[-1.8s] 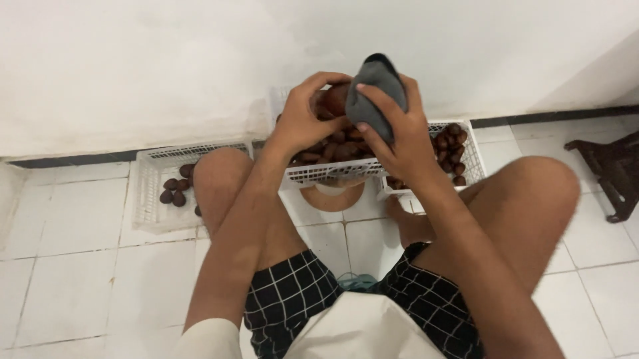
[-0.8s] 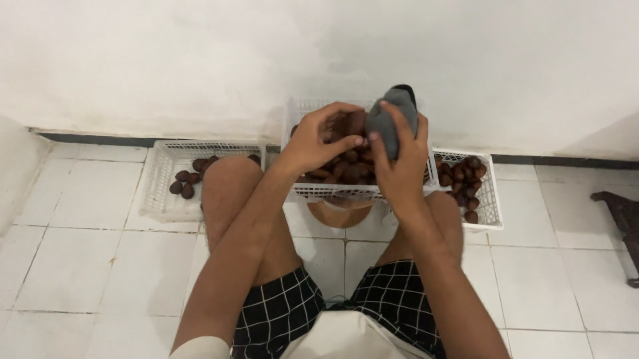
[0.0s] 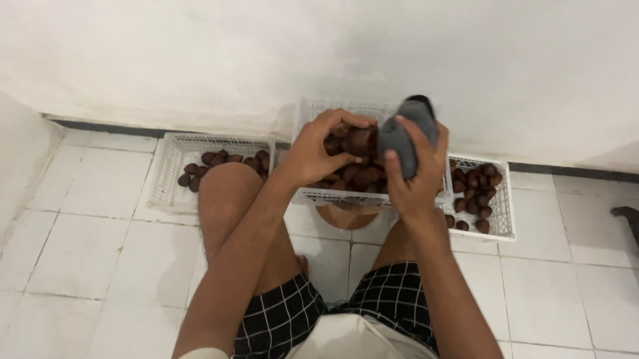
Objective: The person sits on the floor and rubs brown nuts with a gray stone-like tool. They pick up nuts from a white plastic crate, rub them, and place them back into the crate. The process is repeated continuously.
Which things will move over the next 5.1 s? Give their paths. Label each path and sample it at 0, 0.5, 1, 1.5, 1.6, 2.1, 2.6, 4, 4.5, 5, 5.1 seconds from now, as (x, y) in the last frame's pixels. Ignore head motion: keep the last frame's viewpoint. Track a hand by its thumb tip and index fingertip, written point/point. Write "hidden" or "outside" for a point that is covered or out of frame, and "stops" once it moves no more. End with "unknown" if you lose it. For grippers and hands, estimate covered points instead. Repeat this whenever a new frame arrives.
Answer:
gray scrubbing tool: (408, 135) (400, 124) (405, 120) (405, 125) (416, 121) (414, 119) (372, 133) (375, 159) stops
brown nut-like fruit: (360, 141) (355, 124) (362, 112) (378, 124) (379, 120) (374, 116) (334, 134) (226, 159) hidden hidden hidden
left hand: (365, 157)/(370, 123) (357, 142)/(363, 103) (362, 113)/(364, 95) (378, 138)/(381, 105) (381, 139)/(372, 108) (375, 132)/(365, 106) (342, 141)/(333, 118) (241, 157)/(234, 154) (237, 181)/(237, 188) (225, 189)/(235, 196) (223, 186)/(227, 190)
right hand: (385, 143)/(396, 111) (400, 132)/(405, 98) (398, 133)/(411, 96) (410, 106)/(414, 95) (424, 116)/(425, 91) (406, 122)/(419, 94) (363, 131)/(370, 104) (362, 164)/(370, 145) stops

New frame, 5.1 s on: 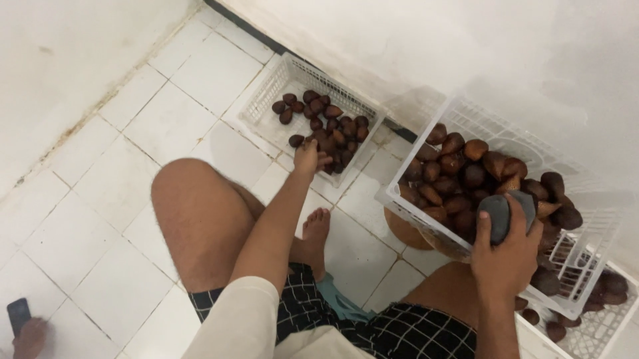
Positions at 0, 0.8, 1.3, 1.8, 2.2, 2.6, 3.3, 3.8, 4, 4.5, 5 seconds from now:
gray scrubbing tool: (506, 216) (505, 218) (530, 223) (542, 232) (536, 229) (531, 228) stops
left hand: (314, 140)/(314, 144) (368, 134)/(365, 123) (458, 155)/(463, 133) (474, 172)/(475, 160) (462, 162)/(455, 167) (460, 161)/(455, 168) (439, 163)/(444, 162) (446, 158)/(453, 160) (448, 156)/(455, 158) (437, 161)/(445, 159) (435, 163)/(444, 159)
right hand: (486, 213)/(508, 196) (483, 216)/(507, 198) (530, 222)/(553, 205) (549, 230)/(572, 214) (552, 232)/(567, 215) (547, 232)/(563, 215) (546, 232)/(560, 215) stops

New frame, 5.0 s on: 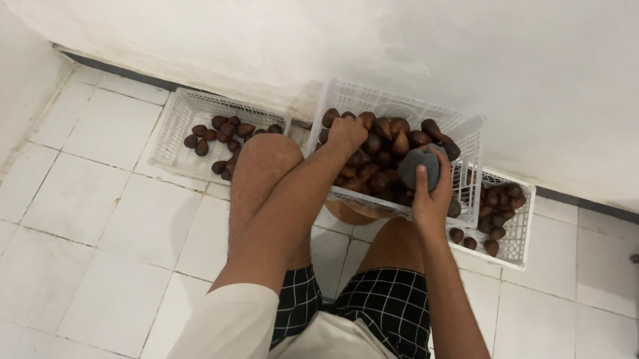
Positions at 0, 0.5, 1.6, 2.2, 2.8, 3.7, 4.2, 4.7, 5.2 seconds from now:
gray scrubbing tool: (420, 169) (420, 168) (420, 169) (445, 139) (416, 162) (426, 162) stops
brown nut-like fruit: hidden hidden hidden (413, 133) (407, 123) (399, 139) (393, 141) stops
left hand: (346, 142)/(352, 136) (346, 140)/(354, 134) (352, 133)/(358, 131) (423, 147)/(427, 127) (419, 141)/(422, 113) (393, 158)/(418, 122) (382, 155)/(409, 122) (381, 160)/(408, 127) (380, 161)/(408, 130)
right hand: (428, 165)/(434, 148) (428, 164)/(434, 148) (428, 164)/(436, 147) (438, 144)/(455, 116) (407, 155)/(419, 142) (424, 154)/(441, 138) stops

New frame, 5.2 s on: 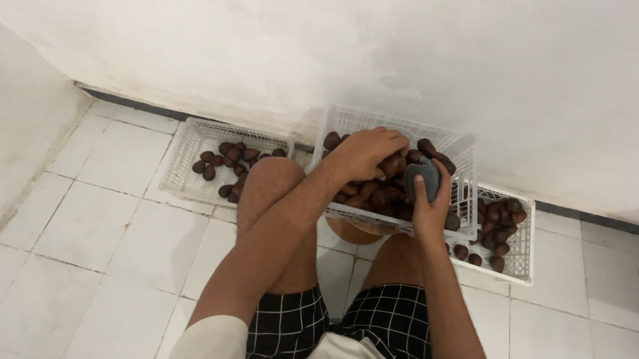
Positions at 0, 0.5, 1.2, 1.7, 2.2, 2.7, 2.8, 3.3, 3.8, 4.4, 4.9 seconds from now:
gray scrubbing tool: (422, 181) (427, 179) (452, 175) (452, 174) (451, 176) (460, 170) (450, 169) (452, 170) (459, 164) (458, 168) (418, 180)
brown nut-like fruit: (392, 165) (394, 163) (420, 166) (421, 166) (422, 165) (424, 155) (422, 156) (416, 154) (418, 155) (422, 147) (419, 148)
left hand: (382, 180)/(406, 150) (386, 178)/(408, 147) (423, 188)/(430, 155) (426, 186)/(434, 154) (425, 186)/(434, 153) (429, 177)/(443, 144) (430, 178)/(440, 144) (422, 175)/(431, 136) (419, 173)/(430, 143) (424, 169)/(434, 128) (423, 169)/(431, 133)
right hand: (421, 172)/(435, 157) (424, 172)/(439, 158) (454, 167)/(465, 146) (448, 172)/(460, 148) (453, 171)/(462, 149) (450, 173)/(472, 148) (449, 162)/(458, 143) (444, 170)/(462, 144) (447, 164)/(463, 140) (446, 169)/(464, 145) (404, 178)/(419, 169)

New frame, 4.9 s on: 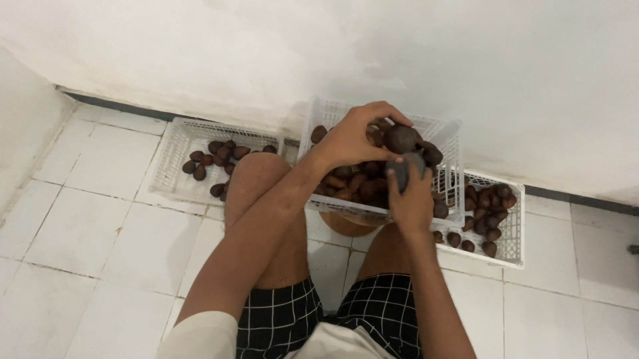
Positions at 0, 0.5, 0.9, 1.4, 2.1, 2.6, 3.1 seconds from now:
gray scrubbing tool: (404, 171) (404, 170) (430, 162) (418, 154) (405, 170) (402, 170) (418, 160)
brown nut-like fruit: (400, 139) (395, 136) (384, 141) (384, 141) (382, 146) (381, 143) (387, 146)
left hand: (405, 160)/(411, 123) (399, 155)/(406, 120) (391, 159)/(399, 126) (391, 156)/(401, 130) (392, 165)/(395, 133) (388, 162)/(394, 124) (393, 164)/(394, 133)
right hand: (390, 170)/(405, 160) (391, 168)/(405, 157) (421, 163)/(438, 139) (393, 163)/(417, 135) (390, 167)/(403, 153) (390, 168)/(404, 155) (413, 154)/(424, 140)

